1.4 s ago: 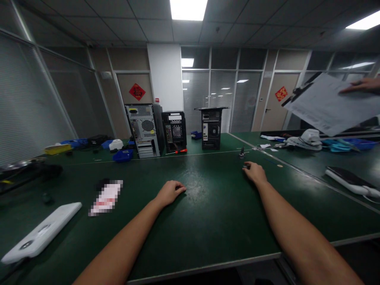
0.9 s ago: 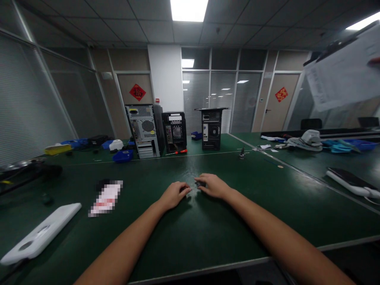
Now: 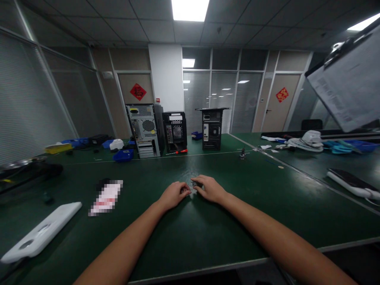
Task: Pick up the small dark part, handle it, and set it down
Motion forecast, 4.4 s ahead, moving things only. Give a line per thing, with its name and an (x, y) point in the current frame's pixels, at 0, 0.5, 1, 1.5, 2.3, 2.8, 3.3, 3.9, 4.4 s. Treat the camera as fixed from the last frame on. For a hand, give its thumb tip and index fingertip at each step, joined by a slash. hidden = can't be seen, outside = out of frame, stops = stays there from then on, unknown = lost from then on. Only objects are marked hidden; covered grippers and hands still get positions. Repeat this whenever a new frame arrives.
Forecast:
small dark metal part: (195, 185) (196, 191) (215, 175) (227, 172) (246, 167) stops
right hand: (195, 189)/(190, 180) (195, 196)/(187, 190) (215, 178)/(211, 175) (250, 171)/(248, 168) (249, 169)/(245, 169) (249, 165)/(247, 163) stops

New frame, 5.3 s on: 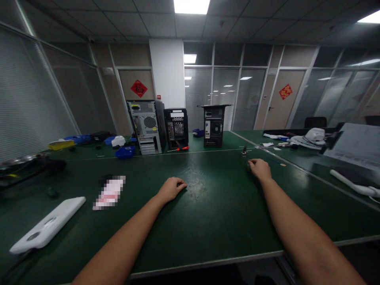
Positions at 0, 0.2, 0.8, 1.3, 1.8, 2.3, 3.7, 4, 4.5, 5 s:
small dark metal part: (248, 166) (249, 169) (248, 166) (222, 168) (196, 185) (195, 184) (253, 165) stops
left hand: (187, 185)/(188, 186) (187, 185)/(187, 186) (187, 184)/(188, 186) (191, 187)/(191, 188) (193, 185)/(191, 189) (195, 189)/(192, 191) (185, 183)/(185, 185) stops
right hand: (250, 162)/(249, 162) (247, 163)/(249, 164) (245, 164)/(247, 163) (220, 171)/(217, 160) (196, 191)/(189, 179) (197, 187)/(192, 180) (252, 166)/(253, 165) (252, 164)/(252, 163) stops

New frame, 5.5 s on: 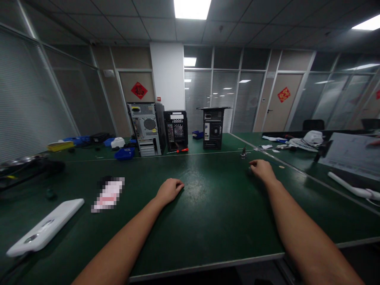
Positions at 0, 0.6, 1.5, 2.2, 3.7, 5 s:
small dark metal part: (250, 169) (249, 169) (248, 170) (201, 182) (206, 180) hidden
left hand: (184, 185)/(185, 187) (184, 185)/(185, 187) (184, 185)/(185, 187) (193, 188)/(193, 190) (193, 189)/(194, 190) (187, 187)/(189, 188)
right hand: (252, 166)/(250, 164) (252, 166)/(250, 165) (245, 167)/(247, 166) (201, 186)/(196, 175) (205, 184)/(203, 180) (249, 167)/(250, 167)

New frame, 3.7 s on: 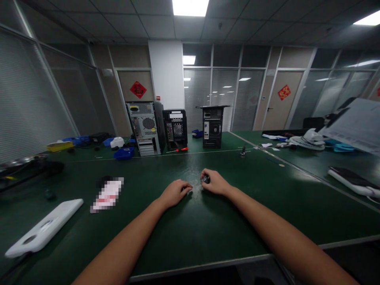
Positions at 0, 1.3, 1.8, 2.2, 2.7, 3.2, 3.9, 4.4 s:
small dark metal part: (205, 179) hidden (248, 164) (248, 165) (246, 167) (246, 168) (247, 165) (222, 169)
right hand: (204, 183)/(202, 179) (249, 165)/(250, 166) (248, 164)/(248, 162) (248, 164)/(248, 164) (244, 164)/(247, 164) (246, 164)/(247, 164) (244, 165)/(245, 163) (222, 173)/(219, 162)

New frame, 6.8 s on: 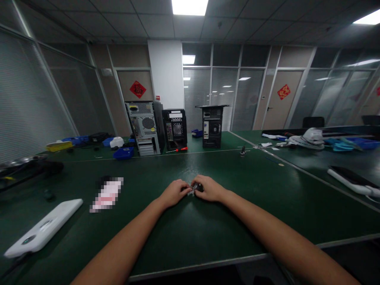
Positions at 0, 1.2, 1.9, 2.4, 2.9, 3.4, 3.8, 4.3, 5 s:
small dark metal part: (197, 187) (250, 164) (250, 163) (248, 164) (248, 165) (247, 165) (247, 164) (198, 179) (197, 179)
right hand: (196, 192)/(192, 187) (250, 167)/(250, 165) (250, 162)/(252, 162) (248, 163)/(249, 162) (248, 164)/(249, 165) (246, 164)/(247, 162) (245, 166)/(246, 160) (200, 184)/(194, 170) (198, 184)/(193, 178)

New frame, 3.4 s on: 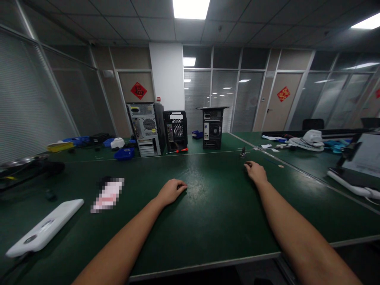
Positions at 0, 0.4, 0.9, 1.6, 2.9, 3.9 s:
small dark metal part: (247, 166) (247, 165) (198, 180) (197, 180) (246, 167) (251, 165)
right hand: (245, 166)/(246, 164) (245, 167)/(246, 161) (200, 185)/(194, 170) (198, 184)/(193, 179) (246, 165)/(246, 166) (250, 164)/(250, 163)

